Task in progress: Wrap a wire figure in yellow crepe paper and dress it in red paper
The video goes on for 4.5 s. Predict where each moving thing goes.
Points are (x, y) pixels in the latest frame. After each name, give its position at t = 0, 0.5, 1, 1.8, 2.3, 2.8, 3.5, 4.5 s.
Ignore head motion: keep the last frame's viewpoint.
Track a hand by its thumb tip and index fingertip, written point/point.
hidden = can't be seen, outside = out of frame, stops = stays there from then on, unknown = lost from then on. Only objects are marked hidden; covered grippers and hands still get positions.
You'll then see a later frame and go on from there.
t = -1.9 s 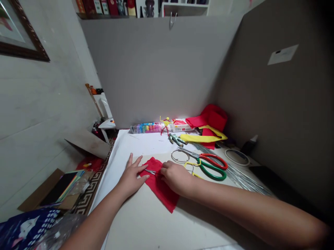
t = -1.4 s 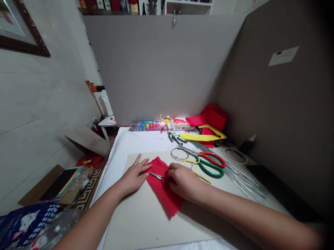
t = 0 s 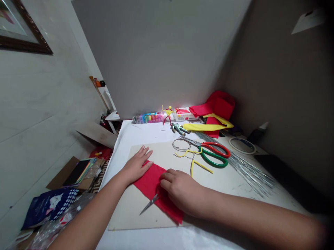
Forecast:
red crepe paper piece: (153, 186) (153, 187) (158, 174) (159, 176) (160, 175) (158, 177) (158, 179) (150, 205)
small red-handled scissors: (154, 199) (153, 198) (154, 215) hidden hidden hidden (167, 161) (168, 161)
left hand: (151, 162)/(152, 151) (154, 165)/(156, 152) (154, 165)/(157, 152) (157, 169)/(160, 156) (158, 171)/(159, 155) (158, 179)/(157, 156) (156, 180)/(149, 151) (156, 179)/(156, 155)
right hand: (167, 189)/(165, 191) (167, 188)/(165, 191) (166, 210)/(159, 202) unknown

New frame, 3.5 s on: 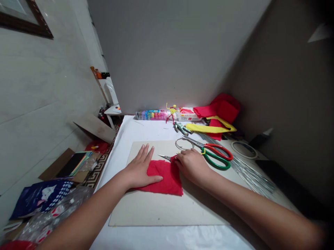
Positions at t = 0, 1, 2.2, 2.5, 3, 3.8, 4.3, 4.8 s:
red crepe paper piece: (161, 177) (154, 201) (174, 192) (172, 191) (170, 191) (166, 181) (164, 185) (164, 182)
left hand: (160, 178)/(153, 148) (160, 177)/(161, 153) (169, 201)/(188, 197) (169, 202)/(185, 203) (174, 215)/(183, 215) (164, 205)/(170, 205) (158, 198)/(163, 198) (156, 197)/(158, 182)
right hand: (178, 159)/(180, 163) (184, 203)/(182, 203) (192, 198)/(185, 196) (185, 202)/(182, 203) (186, 202)/(183, 203) (184, 196)/(181, 197) (183, 190)/(181, 192) (182, 190)/(180, 191)

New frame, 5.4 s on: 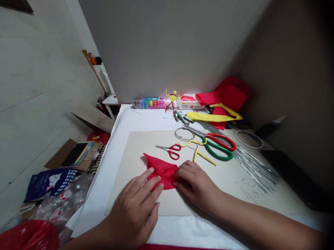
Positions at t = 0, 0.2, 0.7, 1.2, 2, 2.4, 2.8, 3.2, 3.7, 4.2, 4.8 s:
red crepe paper piece: (162, 172) (162, 172) (161, 171) (160, 166) (160, 168) (157, 165) (155, 167) (156, 167) (164, 169) (167, 178) (189, 215)
left hand: (153, 202)/(165, 186) (157, 205)/(168, 189) (158, 204)/(166, 193) (157, 206)/(164, 195) (148, 209)/(158, 197) (161, 186)/(166, 176) (160, 184)/(165, 170) (161, 189)/(165, 173) (153, 185)/(145, 189) (169, 191)/(163, 215) (190, 236)/(184, 244)
right hand: (177, 181)/(175, 182) (177, 181)/(175, 182) (178, 181)/(173, 178) (171, 217)/(159, 191) (178, 249)/(163, 189) (177, 242)/(161, 189) (175, 214)/(166, 188) (180, 192)/(166, 186) (178, 186)/(174, 188) (176, 203)/(169, 203) (202, 236)/(182, 207)

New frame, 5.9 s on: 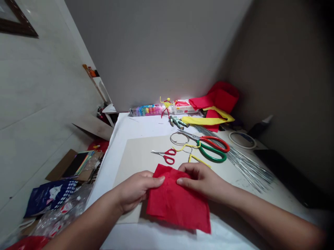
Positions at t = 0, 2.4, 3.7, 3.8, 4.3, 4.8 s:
red crepe paper piece: (176, 200) (175, 205) (151, 165) (149, 162) (148, 161) (151, 164)
small red-handled scissors: (166, 155) (151, 181) (168, 214) (167, 209) (165, 202) (173, 181)
left hand: (168, 179)/(169, 188) (169, 197)/(173, 194) (150, 162)/(154, 162) (147, 160)/(154, 159) (144, 158)/(152, 154) (148, 161)/(157, 160)
right hand: (177, 180)/(179, 183) (165, 178)/(159, 175) (172, 236)/(181, 234) (168, 235)/(179, 234) (162, 226)/(172, 225) (178, 187)/(166, 203)

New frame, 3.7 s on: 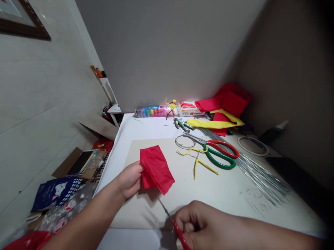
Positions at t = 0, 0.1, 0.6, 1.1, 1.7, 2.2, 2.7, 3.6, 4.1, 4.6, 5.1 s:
small red-handled scissors: (174, 224) (174, 218) (172, 211) (182, 189) (181, 184) (169, 214) (168, 212) (170, 209) (170, 207) stops
left hand: (155, 165)/(159, 166) (152, 163)/(159, 163) (149, 161)/(157, 157) (153, 165)/(162, 164) (155, 162)/(160, 160) (152, 160)/(157, 157) (156, 163)/(161, 161) (155, 163)/(161, 162) (158, 165)/(163, 163) (159, 167)/(164, 165) (160, 166)/(166, 165)
right hand: (178, 249)/(188, 247) (174, 247)/(186, 247) (169, 237)/(178, 236) (187, 196)/(173, 212) (178, 198)/(176, 205) (166, 232)/(179, 247) (168, 226)/(176, 243) (165, 225)/(176, 239) (164, 222)/(176, 238) (163, 219)/(174, 236) (164, 218)/(175, 237)

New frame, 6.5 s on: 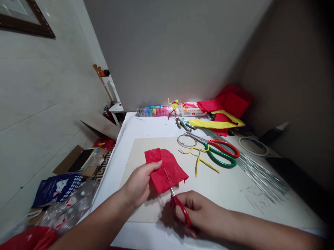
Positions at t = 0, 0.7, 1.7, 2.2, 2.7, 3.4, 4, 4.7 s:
red crepe paper piece: (165, 169) (167, 170) (168, 172) (169, 174) (170, 175) (170, 173) (171, 177) (172, 182)
small red-handled scissors: (174, 197) (175, 196) (177, 195) (178, 195) (179, 195) (180, 196) (180, 196) (181, 191)
left hand: (163, 161)/(171, 160) (163, 161)/(171, 161) (162, 160)/(170, 162) (164, 161)/(173, 167) (165, 164)/(174, 173) (163, 161)/(175, 168) (165, 165)/(176, 180) (168, 168)/(171, 192)
right hand: (170, 208)/(179, 226) (171, 207)/(180, 225) (175, 206)/(183, 224) (174, 203)/(182, 222) (174, 204)/(181, 222) (173, 204)/(182, 221) (174, 201)/(180, 220) (176, 202)/(184, 219)

